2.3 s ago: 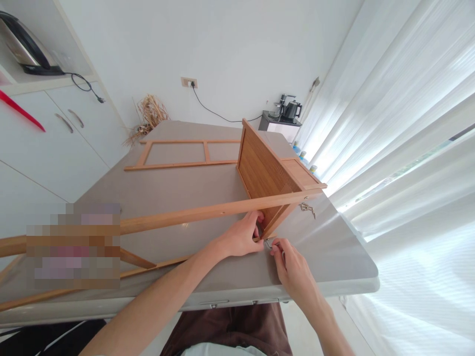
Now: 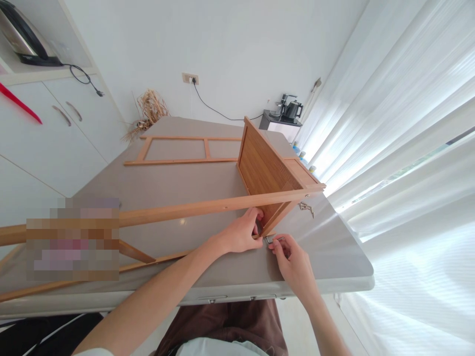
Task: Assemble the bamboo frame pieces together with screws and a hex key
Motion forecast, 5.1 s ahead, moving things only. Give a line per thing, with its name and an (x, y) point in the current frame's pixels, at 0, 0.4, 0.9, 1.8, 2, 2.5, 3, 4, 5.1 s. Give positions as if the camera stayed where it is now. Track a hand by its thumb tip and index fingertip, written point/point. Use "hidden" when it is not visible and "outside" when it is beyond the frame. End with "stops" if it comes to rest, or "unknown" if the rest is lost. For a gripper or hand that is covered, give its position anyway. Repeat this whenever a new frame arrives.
small metal hex key: (269, 241) (270, 242) (271, 242) (271, 243) (279, 241) (282, 241) (270, 241) stops
right hand: (276, 240)/(274, 243) (277, 241)/(275, 242) (280, 244)/(273, 241) (281, 246)/(274, 246) (285, 247)/(280, 241) (284, 246)/(279, 243) (277, 242)/(273, 243) (277, 244)/(270, 247) (274, 246)/(267, 250)

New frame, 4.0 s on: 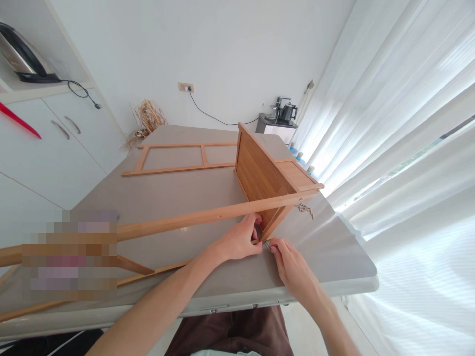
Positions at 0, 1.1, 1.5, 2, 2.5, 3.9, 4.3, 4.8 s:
right hand: (276, 248)/(269, 251) (273, 250)/(266, 255) (273, 246)/(269, 250) (275, 245)/(272, 247) (274, 243)/(277, 245) (279, 249)/(271, 247) (282, 250)/(273, 250) (283, 253)/(278, 255)

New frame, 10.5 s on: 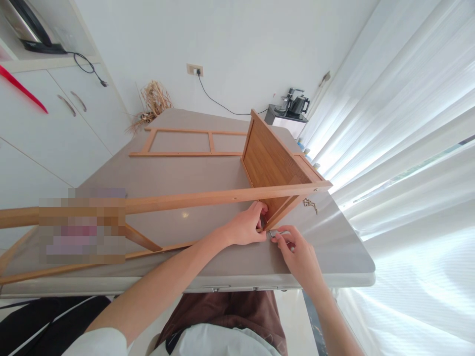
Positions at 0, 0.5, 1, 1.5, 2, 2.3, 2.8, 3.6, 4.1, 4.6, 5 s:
right hand: (278, 235)/(277, 235) (281, 236)/(278, 238) (282, 238)/(278, 238) (283, 238)/(277, 239) (286, 240)/(278, 240) (288, 243)/(276, 239) (288, 242)/(275, 238) (287, 239)/(276, 236) (282, 240)/(275, 236) (286, 242)/(276, 239) (288, 242)/(275, 237)

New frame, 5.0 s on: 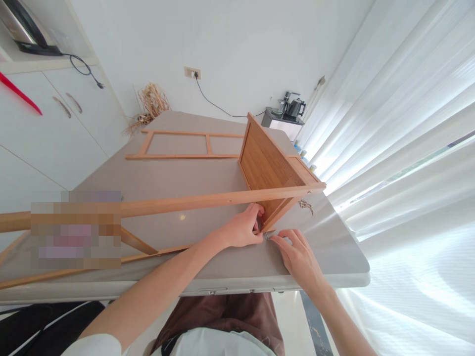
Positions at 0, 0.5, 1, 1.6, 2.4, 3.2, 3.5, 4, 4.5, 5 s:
left hand: (268, 230)/(266, 220) (267, 233)/(265, 219) (261, 238)/(263, 219) (262, 236)/(263, 218) (262, 236)/(263, 218) (262, 236)/(263, 218) (267, 238)/(263, 218) (267, 237)/(262, 217) (268, 238)/(262, 217) (271, 242)/(262, 217)

